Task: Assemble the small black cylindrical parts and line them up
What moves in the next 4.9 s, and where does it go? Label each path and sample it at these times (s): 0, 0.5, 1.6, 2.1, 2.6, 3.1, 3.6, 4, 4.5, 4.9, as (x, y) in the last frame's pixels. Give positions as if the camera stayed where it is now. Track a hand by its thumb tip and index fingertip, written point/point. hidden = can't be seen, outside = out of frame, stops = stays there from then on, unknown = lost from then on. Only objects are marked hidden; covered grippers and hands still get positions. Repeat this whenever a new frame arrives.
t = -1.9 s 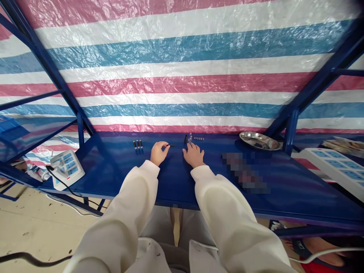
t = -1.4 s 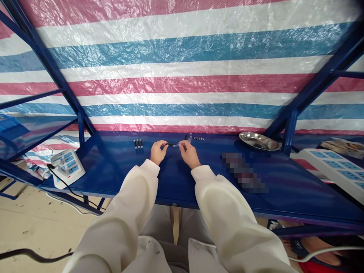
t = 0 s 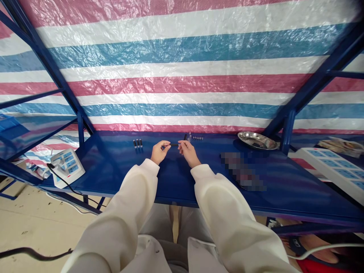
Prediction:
black cylindrical part: (173, 144) (173, 145) (172, 146) (147, 140) stops
small clear tube: (176, 144) (176, 146) (175, 146) (148, 142) (145, 144) stops
left hand: (170, 146)/(170, 143) (171, 147)/(171, 145) (171, 145)/(171, 145) (144, 136)/(146, 137) (142, 138)/(144, 139) (143, 139)/(144, 139) (151, 138)/(152, 136) (179, 144)/(182, 134) (183, 141)/(182, 138) (186, 140)/(183, 139)
right hand: (181, 142)/(178, 143) (177, 152)/(176, 138) (175, 154)/(177, 137) (176, 155)/(173, 137) (176, 155)/(172, 139) (176, 154)/(172, 140) (183, 149)/(178, 142) (187, 149)/(187, 141) (187, 150)/(187, 144) (189, 151)/(188, 147)

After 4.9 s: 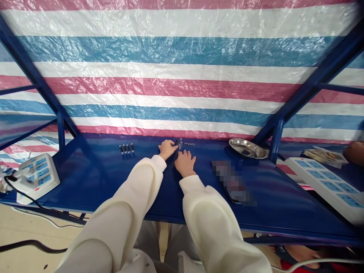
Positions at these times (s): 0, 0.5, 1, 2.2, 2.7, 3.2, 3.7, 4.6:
black cylindrical part: (176, 143) (176, 143) (166, 147) (159, 153) (157, 153) (159, 153) (159, 153) (165, 155)
small clear tube: hidden hidden (180, 145) (180, 145) (180, 146) (172, 148) (165, 150) (168, 153)
left hand: (177, 146)/(175, 145) (177, 146)/(176, 146) (169, 149)/(169, 148) (160, 153)/(163, 150) (159, 152)/(159, 150) (158, 150)/(157, 150) (156, 149)/(156, 149) (167, 156)/(166, 154)
right hand: (180, 158)/(179, 153) (180, 159)/(179, 154) (174, 154)/(178, 148) (175, 152)/(179, 146) (174, 153)/(176, 149) (170, 155)/(168, 154) (171, 149)/(168, 150) (171, 148)/(167, 150)

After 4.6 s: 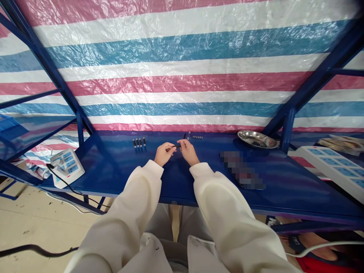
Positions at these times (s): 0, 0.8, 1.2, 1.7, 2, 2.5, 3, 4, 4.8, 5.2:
black cylindrical part: (175, 146) (166, 139) (149, 140) stops
black cylindrical part: (185, 136) (185, 136) (185, 136) (185, 136) (185, 136) (185, 136) (185, 136) (184, 137) (172, 144) (173, 144)
small clear tube: (177, 146) (168, 141) (149, 142) stops
left hand: (177, 148)/(175, 147) (163, 138)/(165, 138) (147, 139)/(149, 139) (146, 139)/(147, 139) (145, 139)/(146, 139) (146, 140)/(147, 139) (167, 137)/(168, 128) (183, 138)/(184, 138) (173, 145)/(170, 145) (171, 144)/(170, 145)
right hand: (180, 140)/(177, 143) (177, 141)/(175, 143) (176, 146)/(174, 146) (175, 146)/(174, 147) (175, 146)/(174, 148) (176, 147)/(174, 149) (184, 147)/(182, 143) (187, 147)/(187, 140) (183, 143)/(185, 137) (185, 142)/(185, 137)

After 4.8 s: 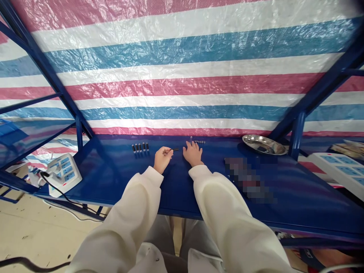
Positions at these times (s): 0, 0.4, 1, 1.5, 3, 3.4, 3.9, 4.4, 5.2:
black cylindrical part: (173, 150) (174, 149) (171, 148) (171, 148) (175, 150) (153, 145) stops
small clear tube: (191, 139) (189, 139) (178, 145) (178, 145) (178, 151) (154, 148) stops
left hand: (174, 150)/(171, 151) (172, 150)/(171, 150) (169, 148)/(168, 149) (170, 147)/(168, 149) (174, 151)/(174, 150) (152, 143)/(152, 144) (148, 143)/(150, 144) (149, 144)/(151, 143) (171, 148)/(172, 152)
right hand: (185, 148)/(187, 142) (187, 147)/(186, 141) (182, 142)/(181, 144) (182, 143)/(180, 145) (179, 144)/(177, 153) (177, 146)/(175, 154) (177, 147)/(175, 154) (177, 147)/(175, 154) (179, 153)/(177, 153)

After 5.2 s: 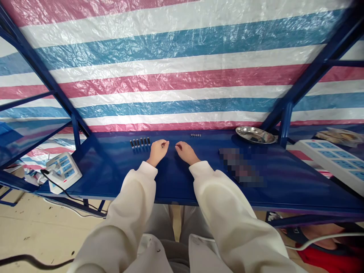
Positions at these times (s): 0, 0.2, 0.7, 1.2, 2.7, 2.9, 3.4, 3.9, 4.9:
black cylindrical part: (148, 140) (148, 140) (148, 140) (148, 140) (149, 139) (150, 140) (168, 144) stops
small clear tube: (149, 143) (149, 143) (149, 143) (149, 143) hidden hidden (170, 145) stops
left hand: (168, 142)/(169, 146) (168, 147)/(169, 151) (167, 146)/(167, 152) (168, 145)/(168, 152) (151, 141)/(148, 136) (151, 142)/(152, 140) (167, 142)/(166, 143) (171, 146)/(170, 145) (165, 140)/(166, 153)
right hand: (176, 147)/(174, 147) (177, 149)/(175, 150) (203, 145)/(209, 135) (194, 148)/(195, 138) (174, 147)/(169, 146) (174, 148)/(169, 147) (175, 140)/(174, 148) (176, 139)/(178, 149) (175, 140)/(177, 150)

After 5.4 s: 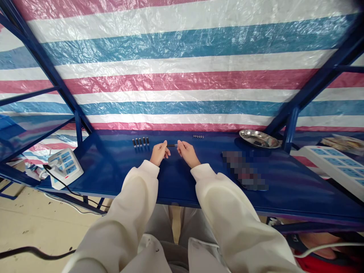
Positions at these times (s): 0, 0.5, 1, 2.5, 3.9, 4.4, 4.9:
black cylindrical part: (148, 140) (148, 140) (148, 140) (148, 140) (148, 140) (153, 142) (173, 147)
black cylindrical part: (172, 146) (171, 144) (169, 146) (168, 150) (183, 137) stops
small clear tube: (148, 143) (148, 143) (148, 143) (148, 143) hidden (154, 142) (176, 147)
small clear tube: (175, 146) (175, 144) (176, 138) (185, 137) (188, 136) stops
left hand: (167, 139)/(167, 151) (168, 142)/(167, 144) (168, 143)/(167, 146) (171, 148)/(173, 150) (156, 144)/(147, 134) (158, 142)/(155, 140) (172, 145)/(169, 145)
right hand: (178, 140)/(179, 150) (176, 144)/(177, 144) (179, 143)/(178, 143) (184, 137)/(185, 138) (175, 150)/(171, 149) (174, 152)/(171, 150) (179, 140)/(179, 149)

